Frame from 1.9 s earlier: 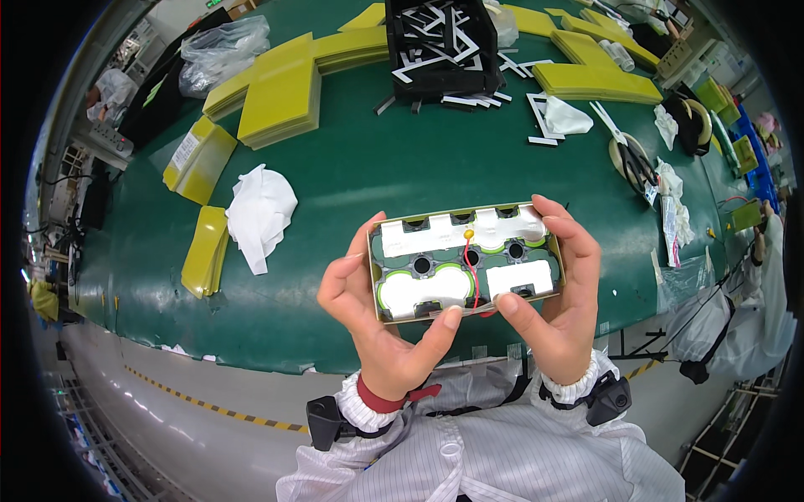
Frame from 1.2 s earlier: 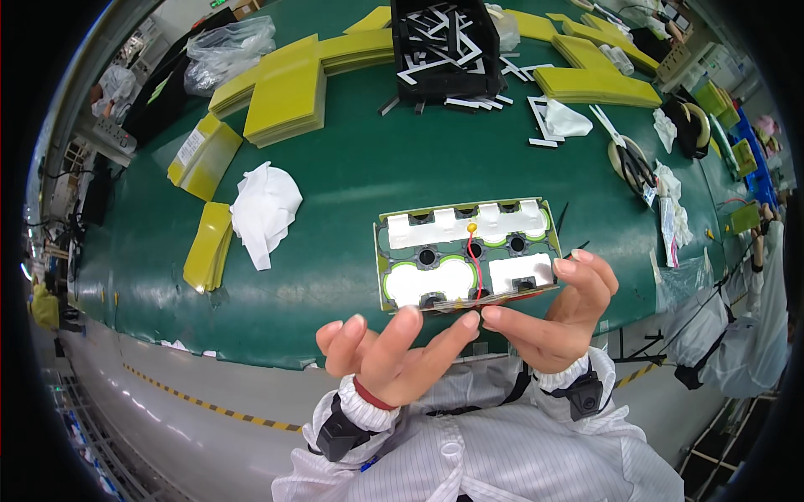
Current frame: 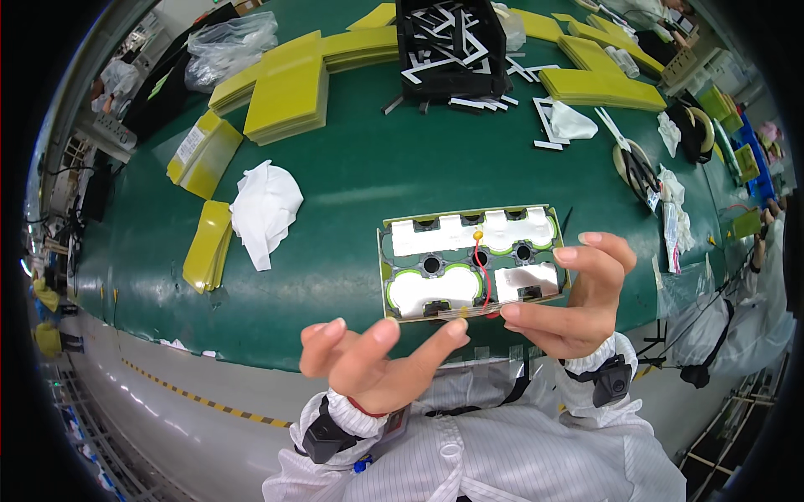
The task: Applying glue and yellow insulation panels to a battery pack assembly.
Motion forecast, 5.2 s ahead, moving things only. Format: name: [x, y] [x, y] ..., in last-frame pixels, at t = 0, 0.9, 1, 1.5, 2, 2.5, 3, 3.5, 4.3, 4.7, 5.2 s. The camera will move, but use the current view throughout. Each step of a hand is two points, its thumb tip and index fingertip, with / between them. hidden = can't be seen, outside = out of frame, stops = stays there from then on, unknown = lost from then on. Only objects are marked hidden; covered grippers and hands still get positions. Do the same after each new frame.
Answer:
yellow insulation panel: [209, 245] [209, 245] [209, 245] [215, 233] [474, 265] [476, 270] [482, 253] [549, 195] [478, 267] stops
left hand: [448, 324]/[455, 324] [323, 256]/[303, 223] [248, 219]/[229, 199] [203, 257]/[196, 240] [481, 307]/[493, 264] [456, 320]/[421, 229] [422, 318]/[394, 234] [503, 351]/[473, 282] [428, 343]/[390, 237] [438, 306]/[413, 240] [434, 301]/[408, 235]
right hand: [506, 317]/[507, 312] [589, 281]/[593, 245] [610, 272]/[611, 244] [607, 265]/[606, 245] [576, 285]/[576, 244] [502, 312]/[516, 237] [516, 305]/[540, 210] [584, 262]/[598, 189] [512, 314]/[528, 227] [508, 315]/[516, 226] [512, 315]/[523, 229]

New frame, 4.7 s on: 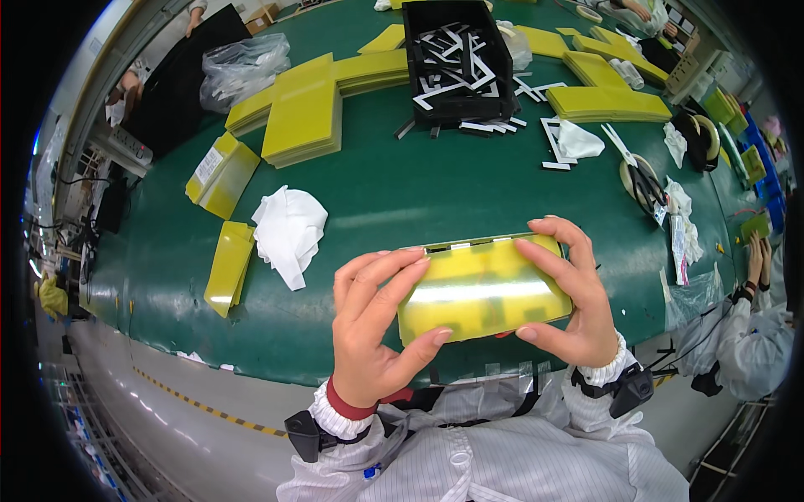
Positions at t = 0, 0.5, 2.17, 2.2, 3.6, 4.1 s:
yellow insulation panel: [484, 291] [482, 291] [471, 303] [472, 302] [480, 334] [480, 317]
left hand: [447, 327]/[424, 266] [444, 322]/[420, 261] [408, 311]/[397, 254] [408, 311]/[399, 254] [429, 320]/[416, 267] [426, 300]/[413, 248]
right hand: [515, 334]/[522, 250] [518, 334]/[529, 253] [532, 312]/[538, 236] [535, 313]/[539, 239] [557, 299]/[538, 255] [566, 276]/[542, 234]

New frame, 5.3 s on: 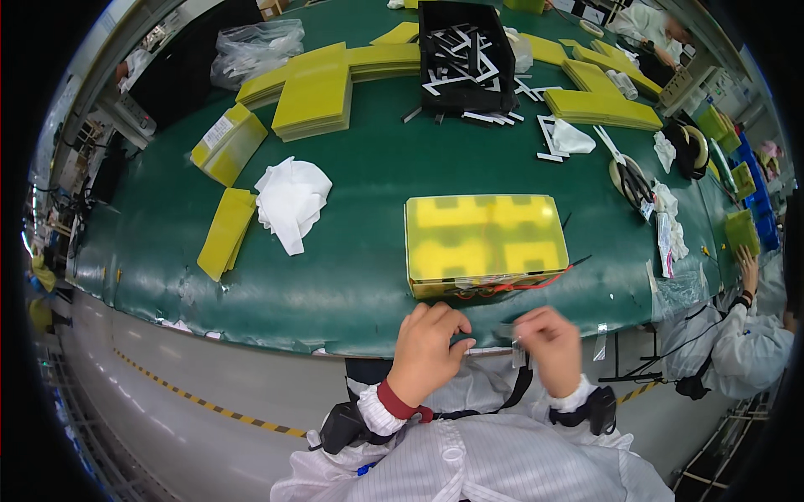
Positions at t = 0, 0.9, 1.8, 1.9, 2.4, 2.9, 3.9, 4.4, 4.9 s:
strip of clear filament tape: [501, 333] [486, 176] [477, 192] [476, 194] [477, 210] [478, 210] [480, 211] [486, 221] [485, 204]
left hand: [468, 342]/[465, 330] [523, 329]/[510, 255] [532, 336]/[510, 261] [532, 336]/[510, 260] [534, 331]/[509, 254] [533, 328]/[509, 252] [530, 315]/[511, 246] [502, 347]/[486, 294] [489, 360]/[456, 318]
right hand: [529, 329]/[533, 327] [506, 181]/[501, 175] [492, 194]/[496, 193] [492, 197]/[496, 195] [505, 221]/[500, 213] [502, 233]/[496, 223] [489, 209]/[488, 209] [485, 219]/[488, 214] [501, 226]/[511, 159]

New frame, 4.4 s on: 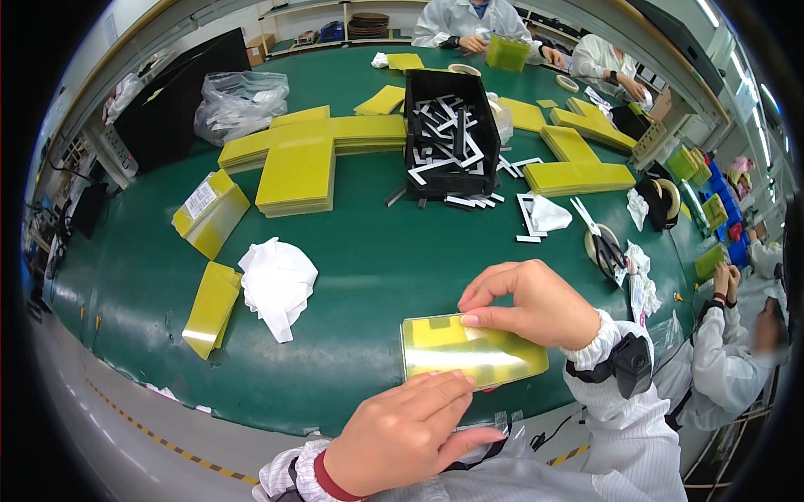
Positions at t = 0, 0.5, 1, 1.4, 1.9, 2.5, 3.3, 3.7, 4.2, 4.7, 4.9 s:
strip of clear filament tape: hidden hidden hidden [458, 426] [468, 452] [418, 396] [418, 354] [424, 353] [409, 353] [408, 347] [401, 344]
left hand: [489, 435]/[474, 395] [478, 448]/[449, 417] [433, 424]/[423, 417] [436, 424]/[428, 417] [449, 452]/[450, 456] [388, 400]/[389, 400] [403, 348]/[409, 368] [414, 349]/[410, 370] [386, 348]/[385, 378] [407, 341]/[387, 372] [403, 337]/[385, 372]
right hand: [471, 323]/[474, 316] [487, 335]/[500, 277] [454, 444]/[447, 439] [471, 417]/[476, 412] [475, 468]/[494, 453] [452, 392]/[466, 386] [442, 351]/[456, 356] [445, 355]/[456, 357] [435, 356]/[447, 355] [453, 369]/[465, 335] [504, 377]/[522, 339]

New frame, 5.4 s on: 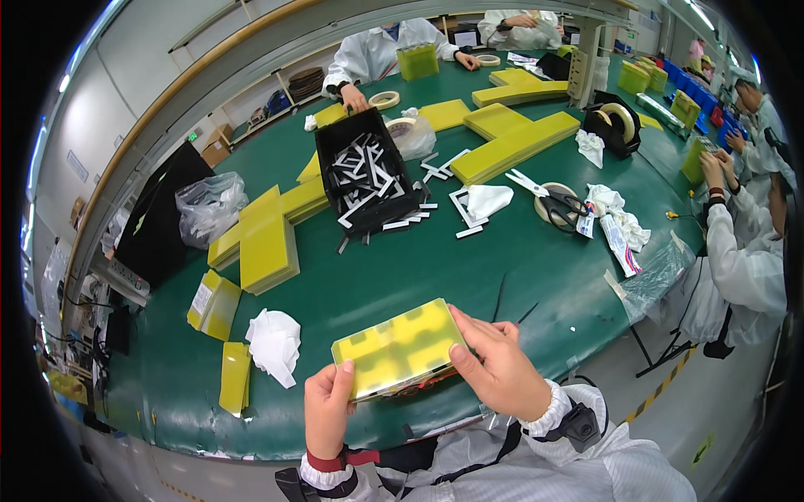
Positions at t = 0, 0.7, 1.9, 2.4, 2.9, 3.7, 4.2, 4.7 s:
strip of clear filament tape: hidden [486, 405] [584, 338] [520, 433] [498, 414] [466, 405] [544, 309] [571, 289]
left hand: [344, 361]/[357, 387] [386, 439]/[382, 450] [475, 412]/[471, 409] [500, 410]/[512, 413] [494, 443]/[488, 442] [456, 420]/[445, 420] [420, 394]/[367, 334] [435, 385]/[421, 314]
right hand: [451, 352]/[455, 310] [494, 395]/[494, 387] [592, 340]/[595, 341] [536, 450]/[540, 410] [529, 428]/[506, 391] [492, 411]/[492, 393] [560, 319]/[574, 311] [592, 292]/[597, 291]

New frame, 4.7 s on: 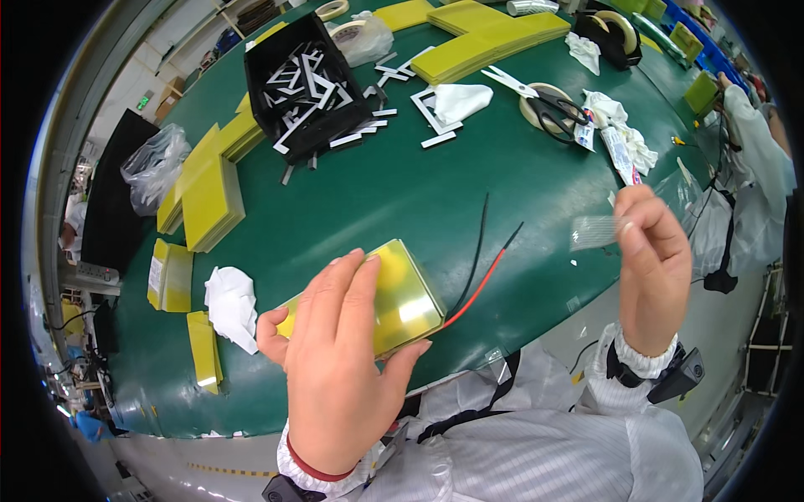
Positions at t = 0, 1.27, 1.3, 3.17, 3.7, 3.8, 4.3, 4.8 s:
strip of clear filament tape: [593, 232] [440, 275] [438, 275] [416, 296] [407, 280] stops
left hand: [404, 352]/[371, 267] [433, 380]/[373, 316] [434, 384]/[377, 325] [465, 369]/[403, 311] [471, 348]/[396, 288] [468, 342]/[401, 285] [463, 368]/[462, 356] [470, 356]/[459, 349]
right hand: [618, 237]/[624, 234] [462, 269]/[470, 277] [461, 270]/[469, 277] [423, 284]/[430, 304] [466, 272]/[474, 248] [491, 294]/[494, 276] [502, 376]/[501, 366] [492, 367]/[495, 359]

